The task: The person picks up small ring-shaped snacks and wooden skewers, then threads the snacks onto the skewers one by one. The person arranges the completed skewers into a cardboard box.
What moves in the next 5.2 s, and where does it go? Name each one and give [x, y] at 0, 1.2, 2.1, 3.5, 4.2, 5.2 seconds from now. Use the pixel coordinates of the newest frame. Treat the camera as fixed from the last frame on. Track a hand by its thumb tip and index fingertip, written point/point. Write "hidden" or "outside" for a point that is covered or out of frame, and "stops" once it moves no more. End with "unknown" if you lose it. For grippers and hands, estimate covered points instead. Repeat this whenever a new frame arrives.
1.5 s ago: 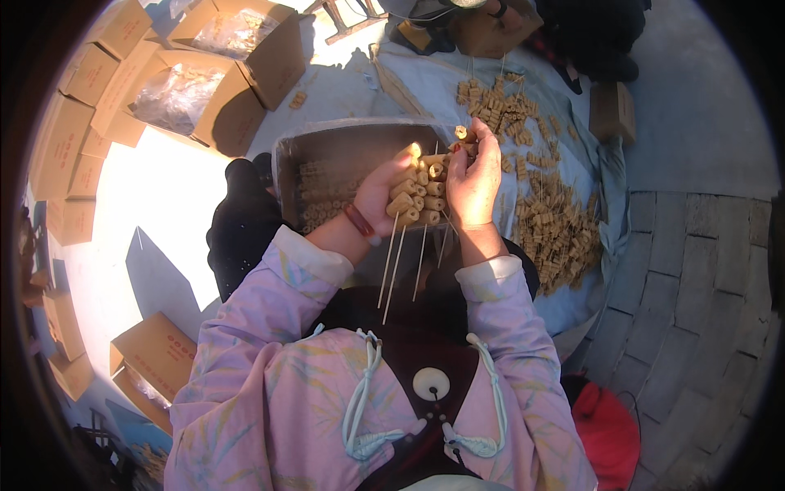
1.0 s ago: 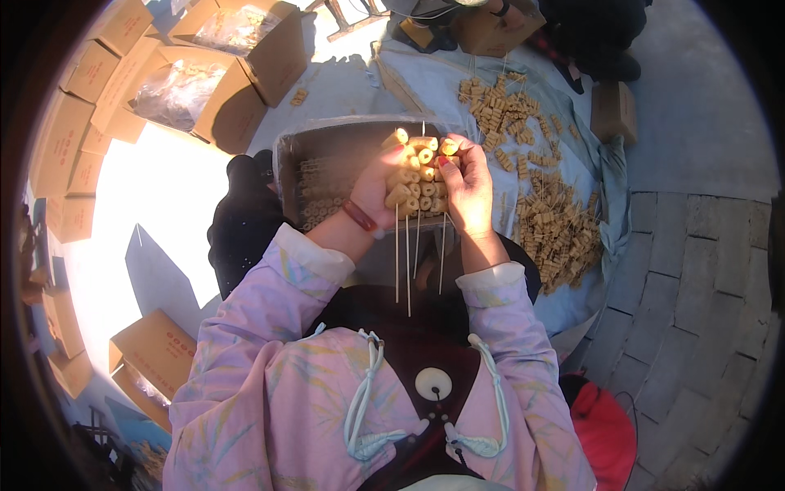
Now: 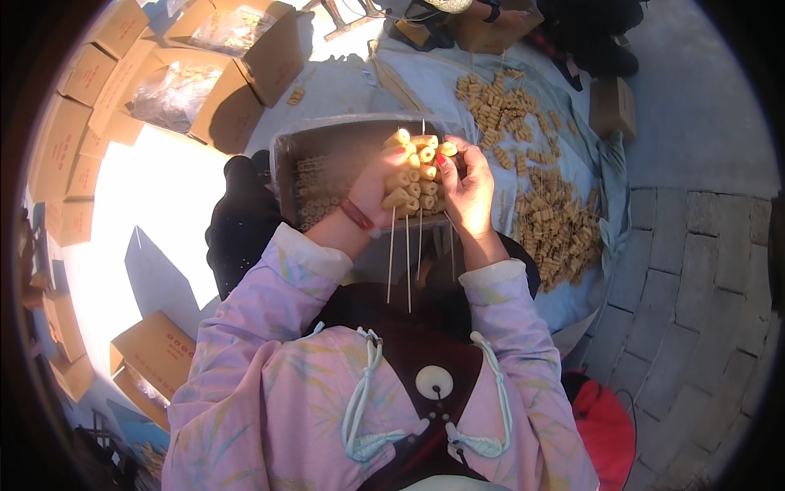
bunch of snack skewers: [415, 177] [384, 153] [394, 153] [339, 137] [372, 146] [411, 208]
left hand: [402, 152]/[430, 143] [354, 127]/[389, 120] [370, 130]/[404, 122] [337, 139]/[334, 106] [339, 134]/[372, 119] [379, 178]/[431, 177]
right hand: [444, 154]/[451, 140] [444, 186]/[444, 166] [410, 190]/[438, 143] [339, 173]/[363, 108] [351, 180]/[404, 109] [435, 186]/[442, 167]

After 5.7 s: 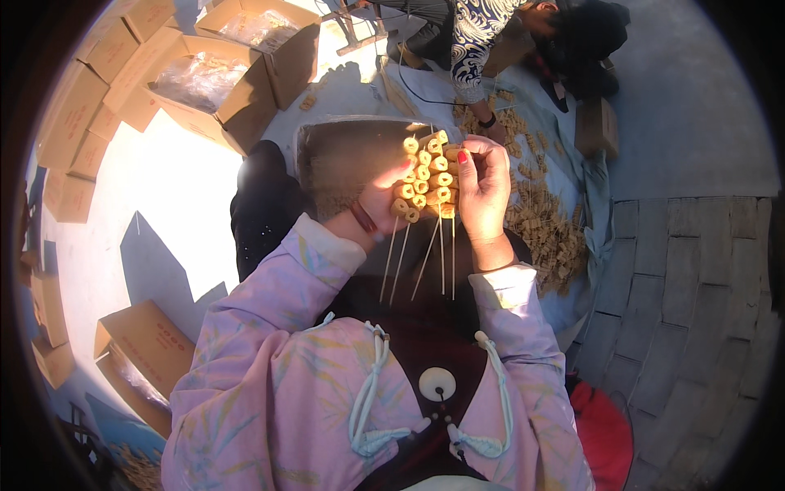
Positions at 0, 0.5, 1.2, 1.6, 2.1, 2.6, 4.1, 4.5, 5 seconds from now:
left hand: [406, 160]/[442, 157] [403, 155]/[440, 157] [396, 144]/[438, 147] [401, 147]/[440, 149] [406, 154]/[438, 154] [402, 157]/[432, 157] [408, 158]/[433, 157] [407, 154]/[434, 150] [399, 151]/[426, 145]
right hand: [463, 158]/[467, 148] [435, 146]/[443, 133] [443, 148]/[444, 135] [448, 145]/[448, 134] [450, 150]/[454, 132] [446, 154]/[449, 135] [437, 174]/[446, 159] [431, 174]/[473, 143] [422, 176]/[463, 137]

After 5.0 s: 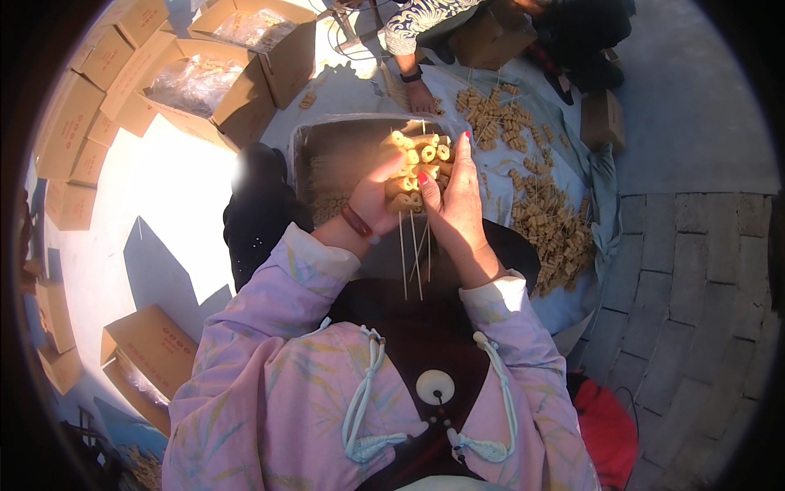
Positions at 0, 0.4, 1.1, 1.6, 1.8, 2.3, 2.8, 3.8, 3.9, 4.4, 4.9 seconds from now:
bunch of snack skewers: [418, 169] [417, 169] [417, 171] [410, 173] [410, 176] [428, 183] [443, 186] [440, 187] [440, 187] [435, 182] [437, 200]
skewer of ring snacks: hidden hidden hidden hidden hidden hidden hidden hidden hidden [464, 188] [485, 182]
left hand: [400, 154]/[428, 145] [399, 156]/[424, 147] [397, 159]/[419, 145] [394, 163]/[410, 148] [393, 168]/[409, 156] [422, 175]/[436, 173] [444, 176]/[452, 176] [440, 174]/[446, 172] [440, 174]/[446, 174] [437, 168]/[445, 167] [447, 208]/[454, 194]
right hand: [424, 179]/[466, 136] [429, 176]/[457, 141] [434, 176]/[458, 150] [433, 183]/[449, 155] [433, 184]/[448, 160] [472, 195]/[486, 182] [467, 195]/[482, 186] [471, 196]/[475, 189] [470, 195]/[475, 189] [484, 193]/[489, 188] [457, 202]/[461, 210]

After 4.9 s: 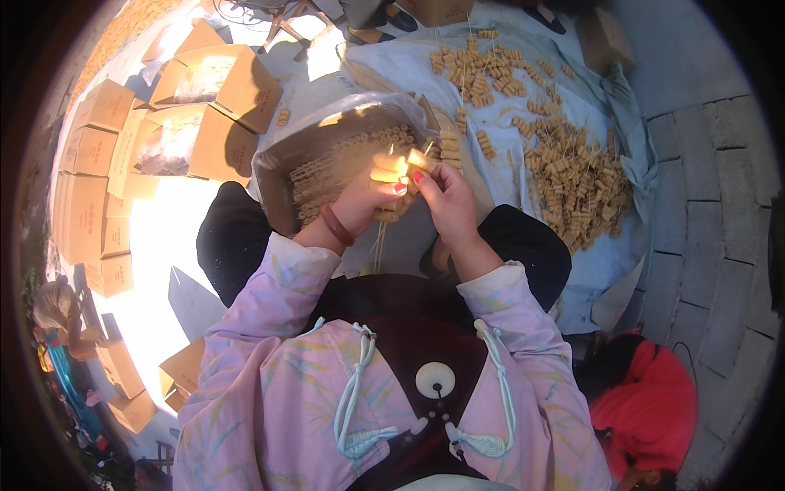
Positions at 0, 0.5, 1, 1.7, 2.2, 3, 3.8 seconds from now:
bunch of snack skewers: [389, 184] [380, 177] [375, 179] [372, 172] [371, 169] stops
skewer of ring snacks: [417, 169] [412, 162] [410, 161] [406, 152] [404, 149] [401, 145] [397, 143]
left hand: [397, 190]/[412, 171] [386, 179]/[399, 157] [386, 174]/[391, 156] [382, 168]/[380, 146] [384, 161]/[377, 140] [382, 159]/[380, 144] [372, 151]/[378, 145]
right hand: [417, 178]/[427, 185] [416, 165]/[408, 160] [404, 157]/[402, 149] [398, 150]/[393, 140] [398, 144]/[395, 136] [395, 140]/[392, 133] [392, 151]/[389, 141]

